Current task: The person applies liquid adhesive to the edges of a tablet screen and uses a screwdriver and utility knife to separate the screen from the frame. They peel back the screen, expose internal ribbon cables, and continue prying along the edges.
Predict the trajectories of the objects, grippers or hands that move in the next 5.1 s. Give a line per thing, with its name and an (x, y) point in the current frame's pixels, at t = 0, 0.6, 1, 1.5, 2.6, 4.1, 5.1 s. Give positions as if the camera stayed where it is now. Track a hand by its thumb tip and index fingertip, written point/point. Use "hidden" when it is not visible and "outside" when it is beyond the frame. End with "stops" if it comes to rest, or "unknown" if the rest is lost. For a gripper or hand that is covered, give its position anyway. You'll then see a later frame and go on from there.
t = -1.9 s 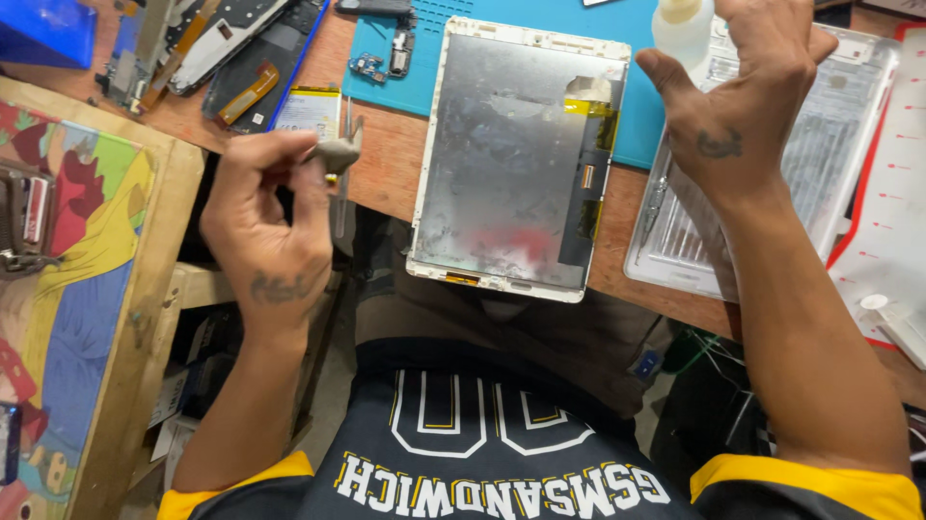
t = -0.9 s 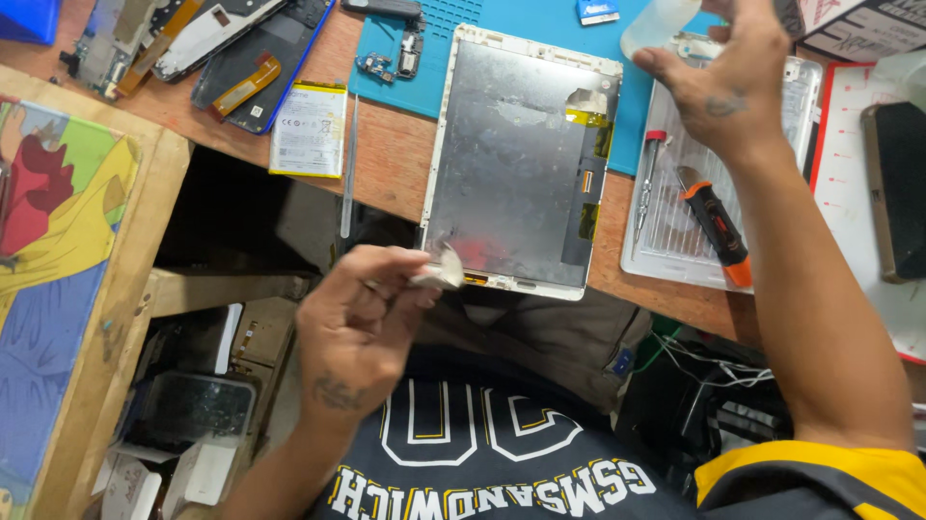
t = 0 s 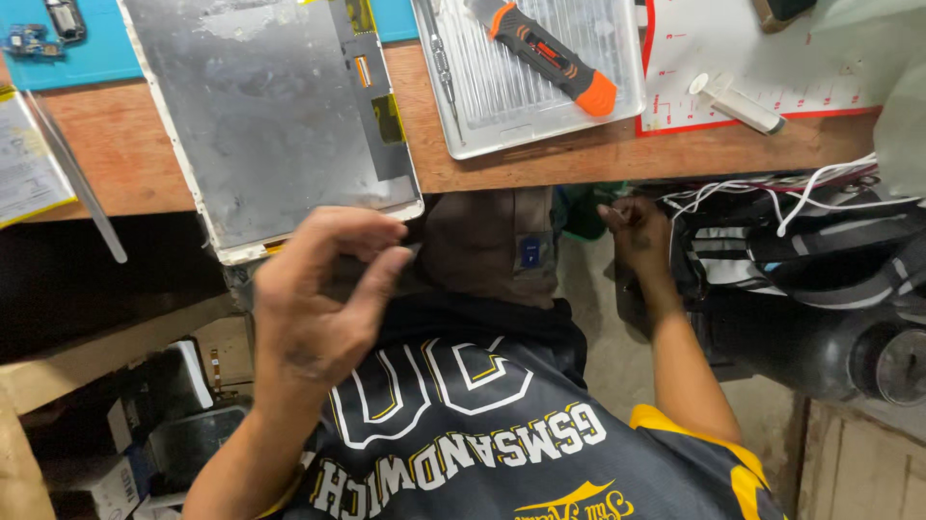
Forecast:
long black tape strip with yellow tabs: (369, 79) (369, 79) (373, 78) (379, 104) (364, 109) (376, 112) (363, 106)
left hand: (403, 256)/(388, 229) outside outside (280, 10)/outside (248, 44)/(251, 52) (301, 2)/outside (278, 29)/outside
right hand: (600, 208)/(617, 202) (553, 244)/(555, 208) (538, 262)/(526, 209) (407, 124)/(390, 74) (344, 4)/outside (348, 40)/(316, 12) (347, 61)/(336, 45)

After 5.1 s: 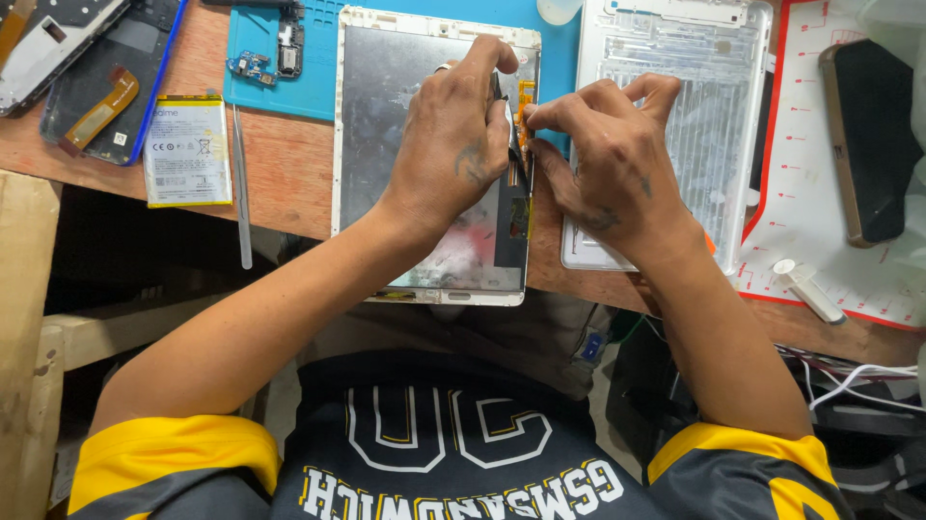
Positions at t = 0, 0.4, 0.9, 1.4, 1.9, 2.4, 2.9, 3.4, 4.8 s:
needle-tip squeeze bottle: (558, 9) (558, 9) (619, 21) (682, 34) (635, 51) (626, 55) (632, 49) (637, 47) (642, 48)
left hand: (495, 105)/(506, 69) (486, 108)/(492, 69) (490, 104)/(495, 62) (488, 101)/(491, 65) (496, 105)/(501, 54) (494, 107)/(501, 49) (491, 110)/(501, 51) (491, 111)/(503, 55) (495, 116)/(506, 57)
right hand: (535, 145)/(536, 133) (558, 120)/(565, 101) unknown

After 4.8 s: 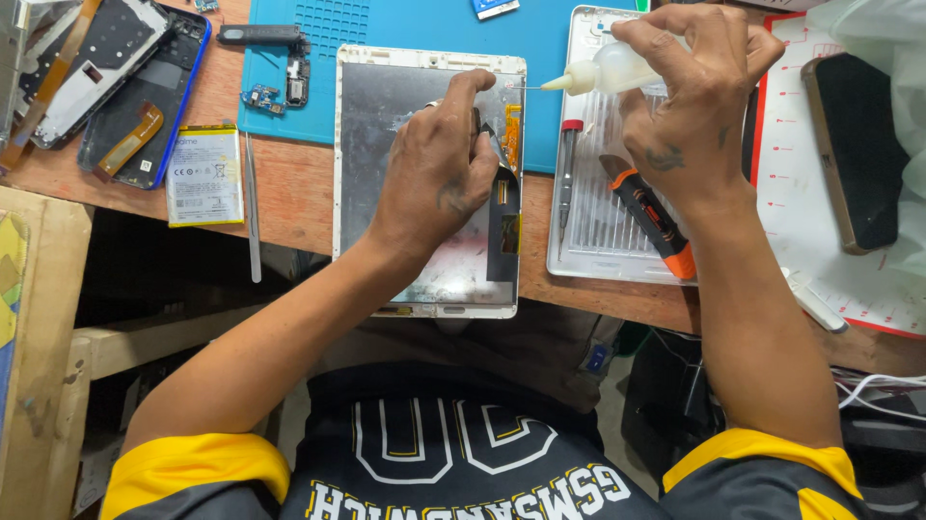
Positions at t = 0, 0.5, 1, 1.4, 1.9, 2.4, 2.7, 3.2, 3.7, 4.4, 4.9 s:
needle-tip squeeze bottle: (619, 68) (624, 62) (646, 39) outside outside outside stops
long black tape strip with yellow tabs: (503, 194) (503, 192) (512, 188) (528, 191) (520, 186) (517, 182) (521, 181) (519, 174) (515, 179) (509, 186) (498, 197)
left hand: (478, 139)/(486, 84) (475, 141)/(484, 90) (486, 137)/(503, 114) (499, 137)/(512, 131) (486, 137)/(498, 128) (491, 129)/(498, 121) (495, 136)/(501, 129) (497, 143)/(501, 138) (481, 155)/(485, 161) (451, 193)/(463, 195) (443, 218)/(450, 219)
right hand: (648, 93)/(620, 41) (627, 87)/(617, 38) (591, 65)/outside outside outside outside (531, 79)/(536, 67) (518, 90)/(532, 76) (518, 93)/(533, 78) (516, 94)/(531, 83) (513, 95)/(528, 85)

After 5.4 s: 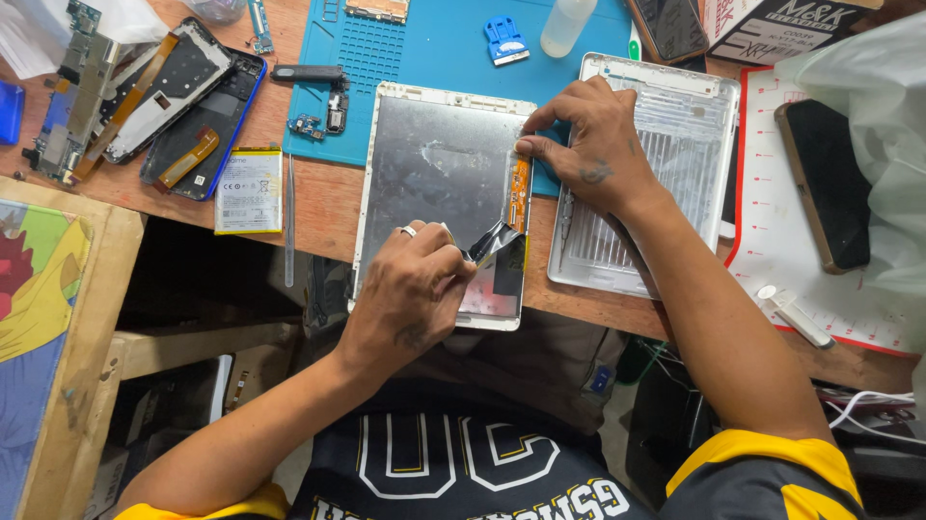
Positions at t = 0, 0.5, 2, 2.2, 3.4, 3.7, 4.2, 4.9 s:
long black tape strip with yellow tabs: (498, 243) (498, 252) (473, 286) (474, 291) (463, 337) (450, 407) (433, 319) (439, 307)
left hand: (467, 274)/(459, 279) (476, 291)/(468, 289) (432, 341)/(429, 334) (431, 350)/(426, 343) (410, 413)/(410, 403) (401, 418)/(397, 407) (392, 321)/(382, 323) (394, 311)/(378, 305)
right hand: (514, 147)/(527, 139) (513, 147)/(526, 139) (513, 151)/(527, 140) (513, 151)/(528, 141) (516, 152)/(529, 139) (520, 152)/(531, 141) (529, 132)/(540, 120) (543, 263)/(545, 226)

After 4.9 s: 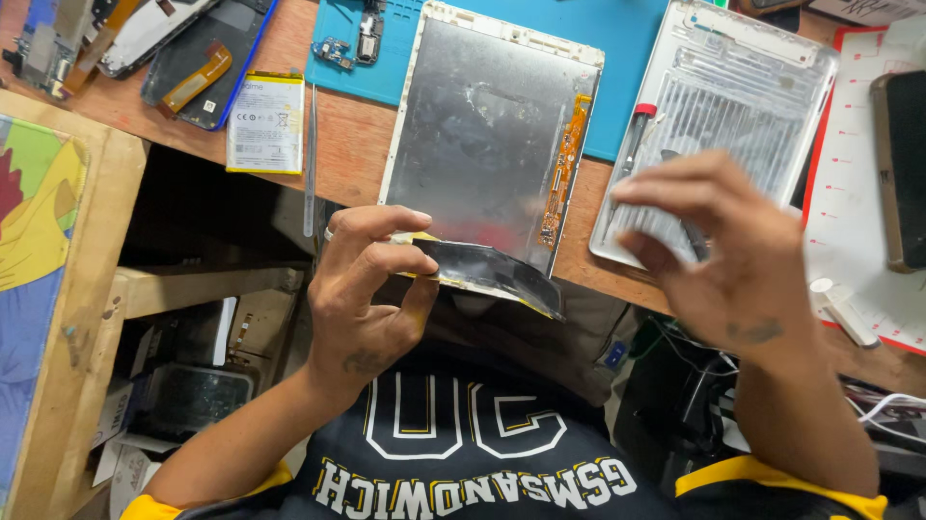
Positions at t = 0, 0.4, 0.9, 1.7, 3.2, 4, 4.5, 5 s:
tablet screen with white frame: (489, 147) (489, 147) (489, 147) (484, 162) (437, 162) (467, 147) (466, 156) (471, 153)
long black tape strip with yellow tabs: (488, 272) (534, 340) (702, 416) hidden hidden hidden hidden hidden
left hand: (434, 270)/(422, 263) (500, 341)/(492, 314) (516, 326)/(511, 310) (455, 300)/(468, 301) (364, 233)/(360, 172) (375, 200)/(366, 154) (351, 221)/(334, 161) (355, 231)/(329, 163)
right hand: (614, 236)/(625, 194) (584, 387)/(574, 341) (692, 403)/(692, 392) (620, 349)/(622, 325) (566, 263)/(565, 245) (572, 261)/(575, 236) (542, 247)/(538, 213) (524, 246)/(529, 199)

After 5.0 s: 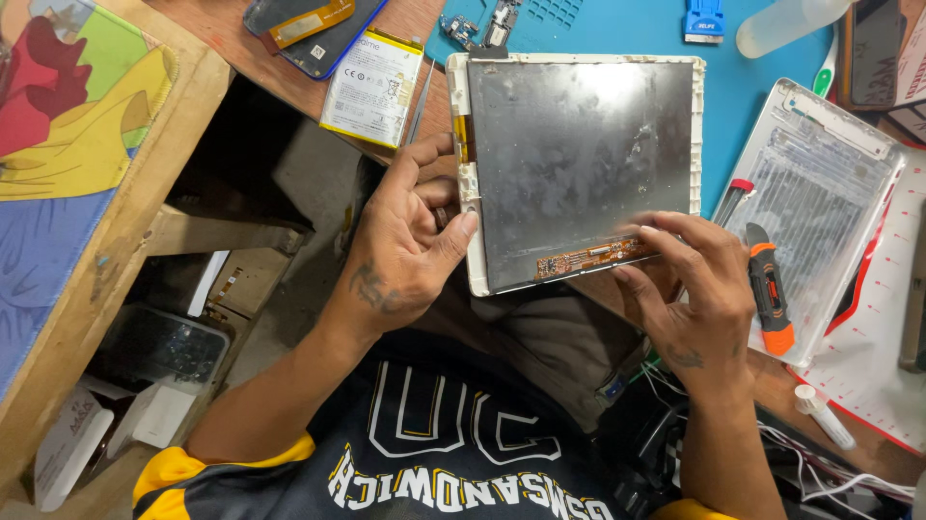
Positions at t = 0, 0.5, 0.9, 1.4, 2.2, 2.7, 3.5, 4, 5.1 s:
tablet screen with white frame: (579, 166) (580, 170) (565, 185) (577, 200) (555, 204) (591, 196) (597, 164) (606, 177) (606, 177)
metal tweezers: (421, 101) (421, 101) (421, 101) (421, 101) (421, 101) (421, 101) hidden hidden (430, 128)
left hand: (475, 220)/(461, 140) (479, 238)/(464, 148) (420, 134)/(471, 125) (435, 161)/(485, 177) (456, 196)/(473, 185) (514, 187)/(496, 120) (497, 95)/(491, 69) (483, 130)/(457, 64) (426, 180)/(413, 160)
right hand: (615, 271)/(646, 230) (614, 280)/(651, 233) (607, 287)/(632, 240) (612, 284)/(636, 251) (666, 285)/(698, 246) (752, 260)/(793, 232) (736, 244)/(764, 216) stops

